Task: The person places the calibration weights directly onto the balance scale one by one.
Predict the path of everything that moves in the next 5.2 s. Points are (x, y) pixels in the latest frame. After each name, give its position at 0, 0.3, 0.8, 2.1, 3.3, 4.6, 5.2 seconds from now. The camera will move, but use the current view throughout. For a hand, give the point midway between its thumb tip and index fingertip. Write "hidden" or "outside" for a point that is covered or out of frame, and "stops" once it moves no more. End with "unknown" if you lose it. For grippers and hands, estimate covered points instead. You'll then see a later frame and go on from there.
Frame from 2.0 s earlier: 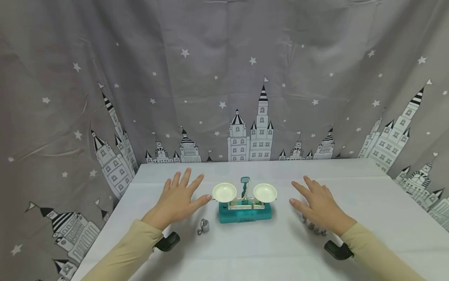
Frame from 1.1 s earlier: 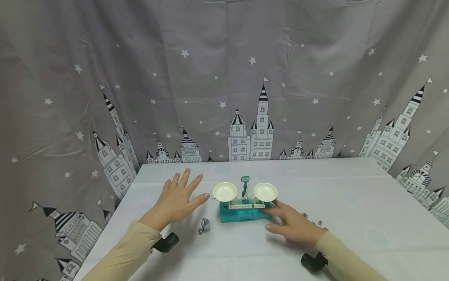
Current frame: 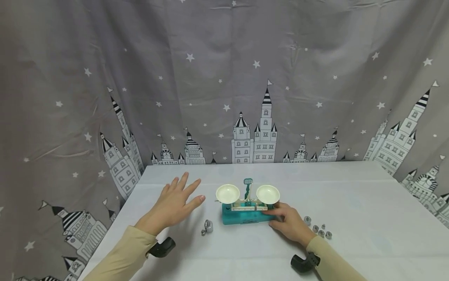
left hand: (193, 187) (191, 187) (192, 189) (195, 197) (196, 228) (196, 231) (195, 226)

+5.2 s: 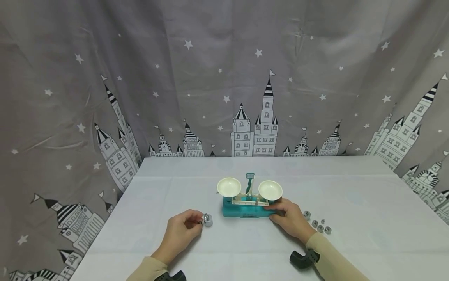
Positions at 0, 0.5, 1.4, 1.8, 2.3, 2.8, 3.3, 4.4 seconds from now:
small metal calibration weight: (201, 222) (199, 217) (205, 195) (211, 184) (223, 178) hidden hidden hidden
left hand: (194, 220) (190, 219) (197, 196) (204, 184) (216, 179) (225, 180) (227, 184) (227, 187)

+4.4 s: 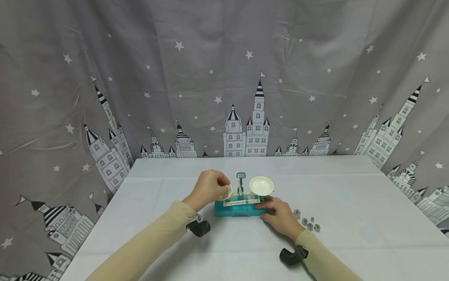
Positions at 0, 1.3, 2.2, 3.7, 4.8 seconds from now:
small metal calibration weight: (197, 216) (197, 216) (197, 214) (195, 208) (198, 201)
left hand: (219, 187) (193, 194) (189, 212) (188, 207) (191, 200)

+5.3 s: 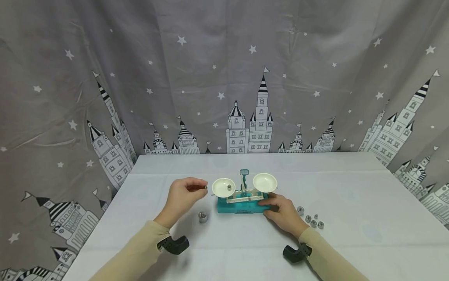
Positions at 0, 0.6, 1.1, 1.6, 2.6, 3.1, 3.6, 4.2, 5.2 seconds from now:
small metal calibration weight: (206, 187) (218, 180) (225, 183) stops
left hand: (199, 187) (211, 180) (216, 182) (217, 183) (219, 184) (209, 182) (193, 195) (191, 203) (197, 213)

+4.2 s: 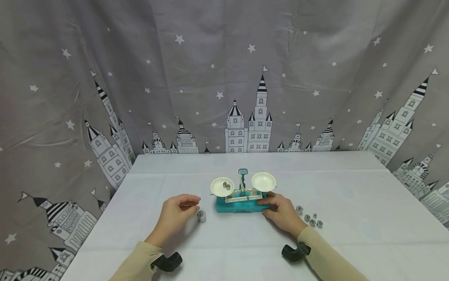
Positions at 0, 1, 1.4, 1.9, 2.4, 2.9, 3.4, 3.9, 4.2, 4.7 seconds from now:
large metal calibration weight: (201, 216) (201, 214) (202, 215) (201, 213) (198, 210) (198, 209) (198, 208) (197, 207) (195, 202) (201, 188)
left hand: (190, 203) (196, 213) (196, 214) (194, 214) (192, 211) (192, 210) (192, 210) (191, 206) (191, 202) (195, 188)

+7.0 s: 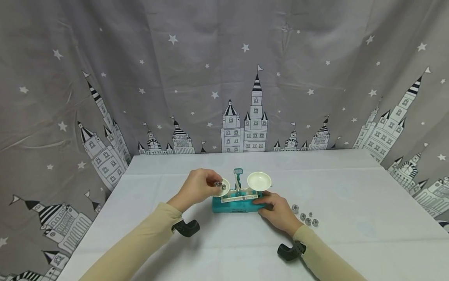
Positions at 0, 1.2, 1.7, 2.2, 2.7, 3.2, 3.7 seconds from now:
left hand: (212, 186) (211, 184) (209, 182) (202, 185) (196, 195) (201, 204) (205, 209)

